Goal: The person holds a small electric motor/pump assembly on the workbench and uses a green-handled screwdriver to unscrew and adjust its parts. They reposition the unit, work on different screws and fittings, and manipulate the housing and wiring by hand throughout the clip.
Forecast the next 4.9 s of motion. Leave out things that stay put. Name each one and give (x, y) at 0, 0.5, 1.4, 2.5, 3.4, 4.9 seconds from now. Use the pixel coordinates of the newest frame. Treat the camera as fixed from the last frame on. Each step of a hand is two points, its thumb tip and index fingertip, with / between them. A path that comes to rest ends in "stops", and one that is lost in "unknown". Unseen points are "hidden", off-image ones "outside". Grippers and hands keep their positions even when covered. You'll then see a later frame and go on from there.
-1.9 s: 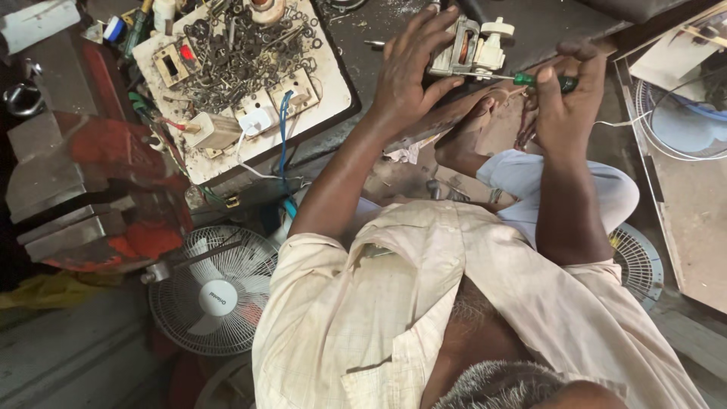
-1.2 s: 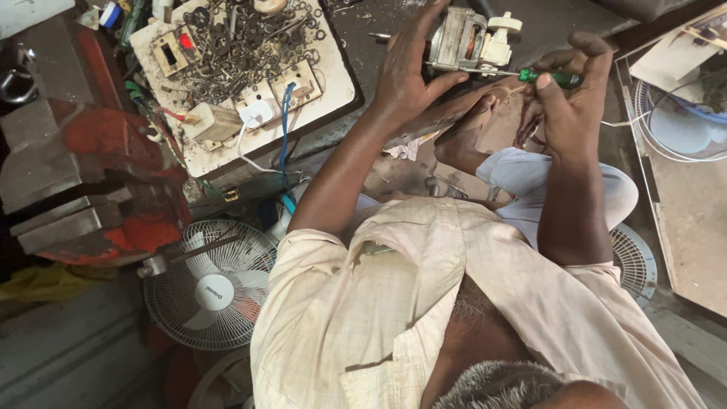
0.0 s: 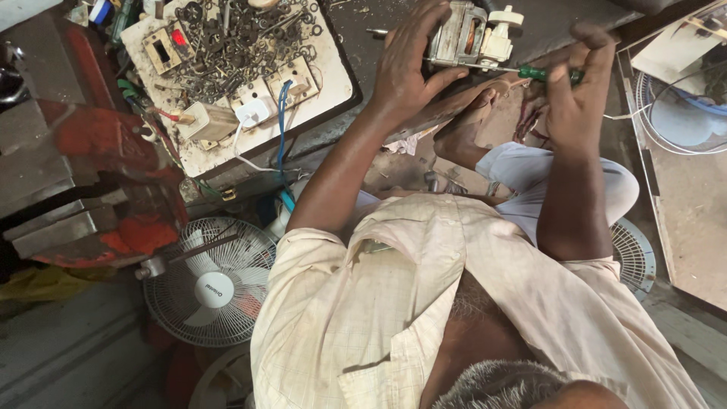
small electric motor with white gearbox: (469, 35) (450, 45) (419, 64) (368, 49) (455, 69) (4, 256)
green-handled screwdriver: (526, 72) (513, 86) (494, 111) (569, 73) (579, 40) (326, 165)
left hand: (471, 70)/outside (451, 85)/(421, 4) (423, 106)/(384, 14) (367, 100)/(320, 9) (433, 127)/outside outside
right hand: (546, 66)/(574, 36) (536, 92)/(566, 56) (512, 118)/(554, 73) (613, 82)/(596, 85) (600, 51)/(614, 16) (328, 173)/(341, 129)

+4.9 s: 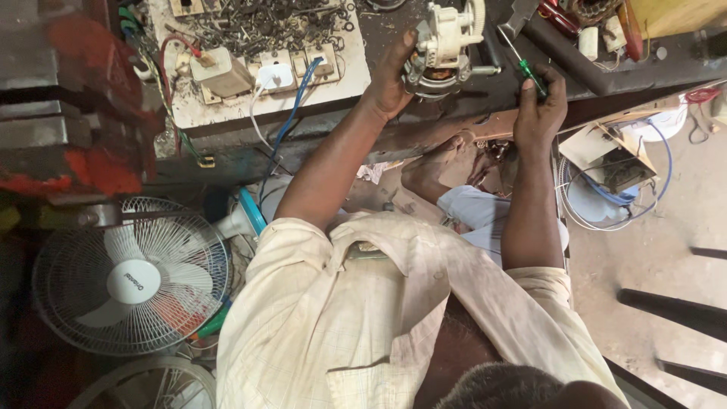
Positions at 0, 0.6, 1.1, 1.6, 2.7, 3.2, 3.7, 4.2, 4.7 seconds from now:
small electric motor with white gearbox: (443, 50) (434, 82) (455, 95) (476, 115) (484, 132) (489, 140) (492, 138) stops
green-handled screwdriver: (525, 66) (549, 76) (493, 84) (520, 109) (533, 129) (536, 138) (538, 134) (540, 131) (534, 127)
left hand: (417, 15)/(459, 9) (420, 56)/(451, 53) (439, 75)/(463, 68) (456, 100)/(478, 83) (465, 119)/(485, 99) (470, 125)/(491, 109) (475, 124)/(495, 107) stops
right hand: (529, 67)/(538, 52) (565, 73)/(586, 55) (510, 83)/(513, 77) (543, 111)/(547, 101) (557, 130)/(568, 115) (558, 135)/(568, 124) (563, 138)/(574, 121) (564, 134)/(574, 119) (557, 121)/(560, 126)

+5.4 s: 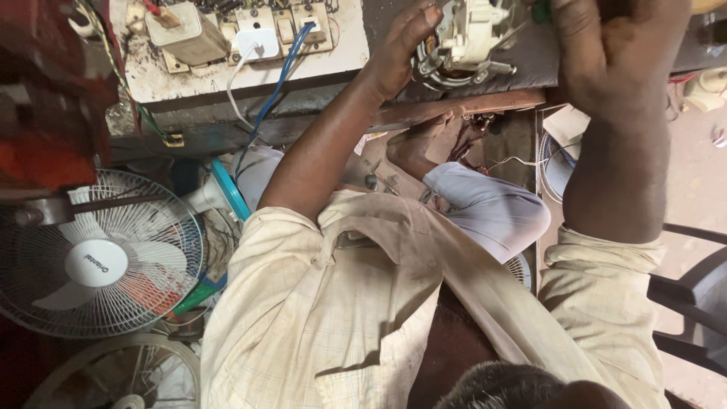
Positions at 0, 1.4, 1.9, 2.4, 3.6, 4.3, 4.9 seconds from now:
small electric motor with white gearbox: (463, 41) (564, 56) (584, 66) (586, 93) (588, 76) (573, 62) (569, 53)
green-handled screwdriver: (541, 11) (604, 94) (592, 124) (605, 145) (613, 133) (595, 119) (591, 110)
left hand: (435, 11)/outside (564, 76)/(579, 29) (569, 82)/(611, 38) (574, 104)/(608, 70) (578, 87)/(607, 52) (565, 76)/(585, 41) (563, 67)/(573, 38)
right hand: (568, 6)/outside (627, 94)/(629, 97) (609, 133)/(600, 131) (601, 155)/(616, 155) (623, 142)/(621, 140) (606, 131)/(606, 131) (611, 122)/(616, 114)

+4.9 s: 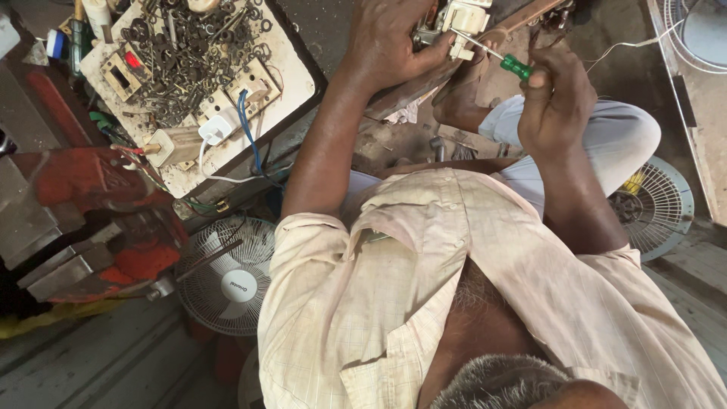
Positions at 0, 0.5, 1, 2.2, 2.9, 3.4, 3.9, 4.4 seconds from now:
small electric motor with white gearbox: (446, 23) (440, 26) (410, 26) (403, 30) stops
green-handled screwdriver: (508, 62) (501, 69) (473, 74) (466, 72) (456, 78) (460, 70) (457, 77) (458, 78)
left hand: (450, 37)/(439, 9) (441, 42)/(444, 2) (412, 47)/outside (409, 44)/(403, 8) (396, 50)/(382, 29) (401, 46)/(382, 30) (400, 51)/(385, 30) (403, 46)/(388, 27)
right hand: (536, 66)/(540, 54) (521, 77)/(533, 69) (488, 83)/(501, 75) (477, 85)/(504, 77) (465, 95)/(479, 87) (465, 86)/(482, 74) (465, 93)/(471, 85) (468, 88)/(473, 83)

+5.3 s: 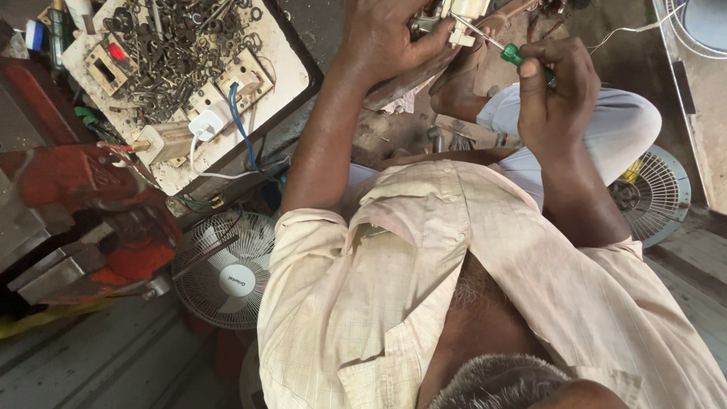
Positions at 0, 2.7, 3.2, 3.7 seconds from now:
small electric motor with white gearbox: (443, 15) (430, 20) (429, 12) (428, 4)
green-handled screwdriver: (510, 52) (496, 54) (485, 53) (490, 40)
left hand: (449, 26)/(436, 6) (435, 33)/(421, 11) unknown
right hand: (525, 61)/(529, 61) (499, 67)/(509, 56) (481, 65)/(496, 49) (482, 53)/(497, 39)

